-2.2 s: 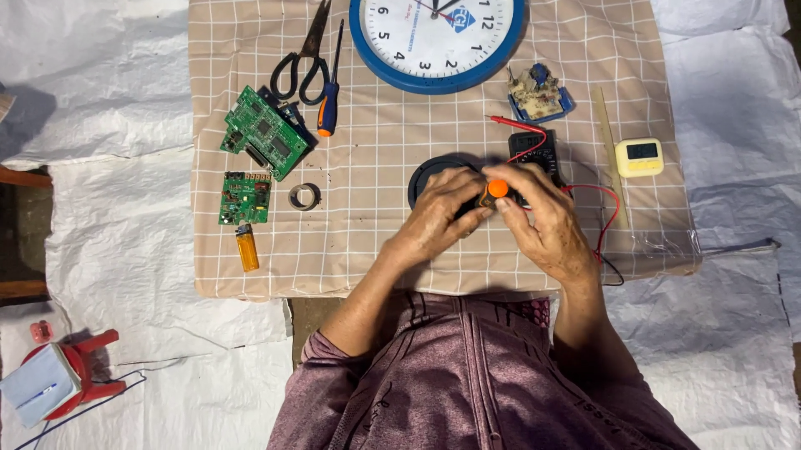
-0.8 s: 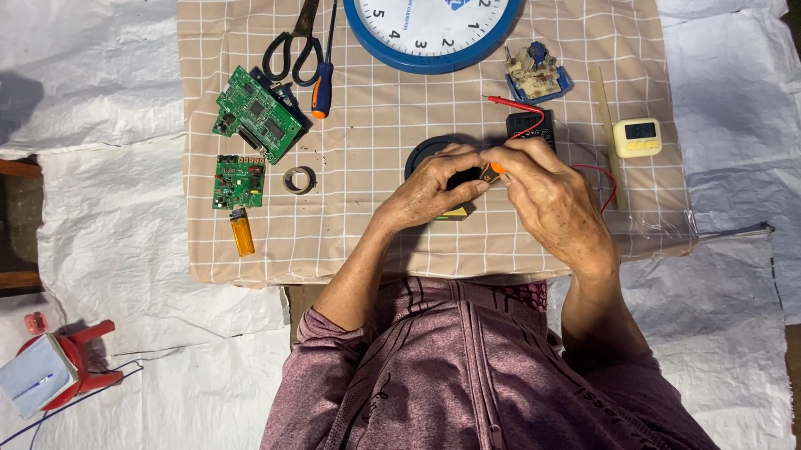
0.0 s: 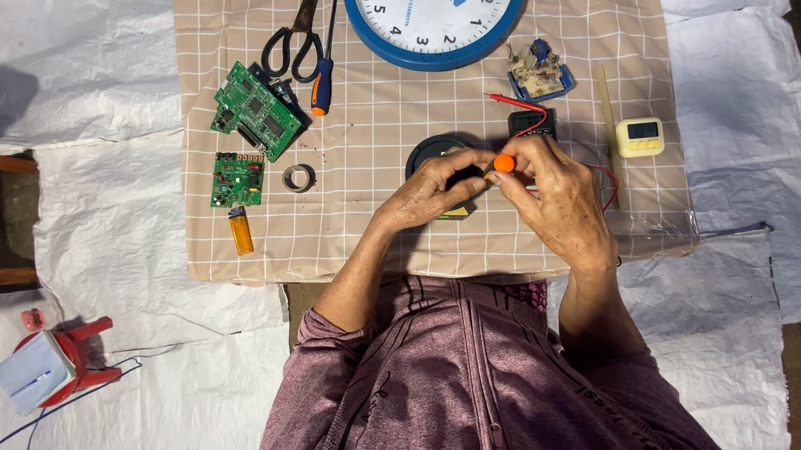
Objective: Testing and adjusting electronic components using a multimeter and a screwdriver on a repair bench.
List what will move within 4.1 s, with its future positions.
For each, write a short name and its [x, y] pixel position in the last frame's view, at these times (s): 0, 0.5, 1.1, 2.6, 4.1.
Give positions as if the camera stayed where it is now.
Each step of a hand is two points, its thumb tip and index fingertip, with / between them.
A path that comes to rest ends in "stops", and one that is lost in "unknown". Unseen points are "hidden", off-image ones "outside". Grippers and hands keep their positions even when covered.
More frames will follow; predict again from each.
left hand: [477, 184]/[493, 165] [470, 178]/[484, 163] [467, 177]/[480, 162] [492, 197]/[501, 180] [492, 196]/[500, 170]

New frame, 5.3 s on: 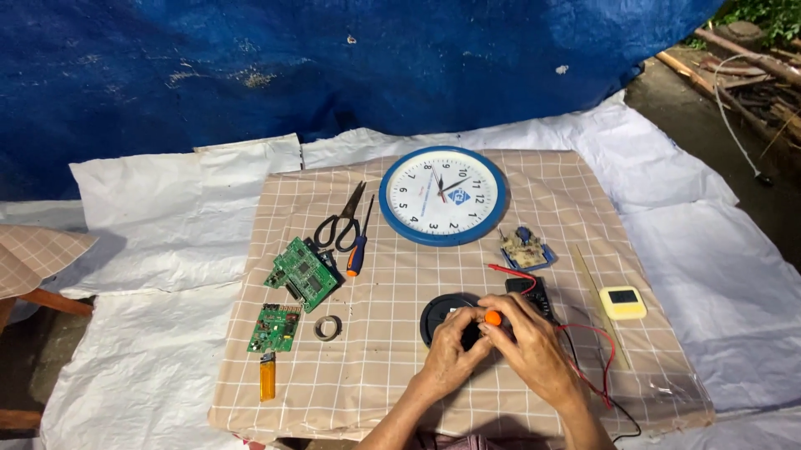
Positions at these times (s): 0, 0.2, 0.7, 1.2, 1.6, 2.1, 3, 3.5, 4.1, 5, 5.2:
left hand: [490, 343]/[490, 319] [493, 336]/[497, 318] [495, 335]/[493, 316] [493, 338]/[490, 318] [486, 327]/[493, 312] [487, 326]/[488, 312] [486, 327]/[487, 315] [488, 330]/[492, 307] [496, 334]/[492, 316] stops
right hand: [487, 331]/[483, 301] [485, 336]/[480, 292] [486, 326]/[492, 287] [487, 330]/[494, 281] [515, 323]/[511, 285] [514, 322]/[506, 284] [512, 320]/[513, 282] [509, 323]/[511, 283] [496, 332]/[495, 292] [484, 334]/[486, 285] [492, 326]/[491, 288]

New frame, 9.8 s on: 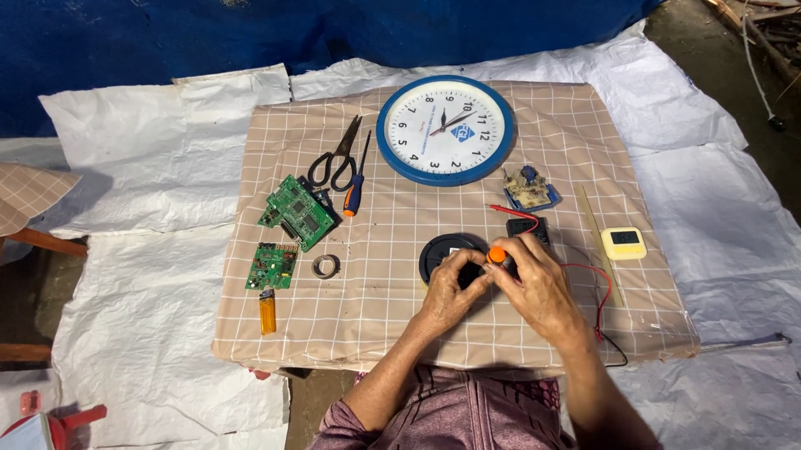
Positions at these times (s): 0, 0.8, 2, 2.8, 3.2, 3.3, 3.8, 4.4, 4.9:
right hand: [491, 266]/[492, 246] [489, 272]/[483, 253] [482, 268]/[491, 248] [485, 261]/[492, 253] [474, 266]/[490, 251] [481, 264]/[485, 254] [478, 263]/[471, 238] [476, 267]/[486, 244] [486, 265]/[476, 237]

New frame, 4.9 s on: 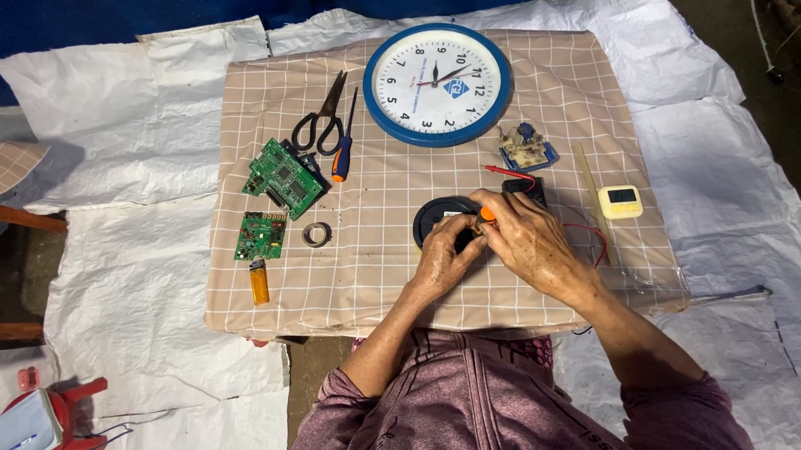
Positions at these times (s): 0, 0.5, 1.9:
left hand: [485, 239]/[481, 231] [441, 222]/[451, 203] [433, 225]/[438, 212]
right hand: [485, 226]/[475, 197] [500, 217]/[491, 191] [498, 221]/[496, 190]

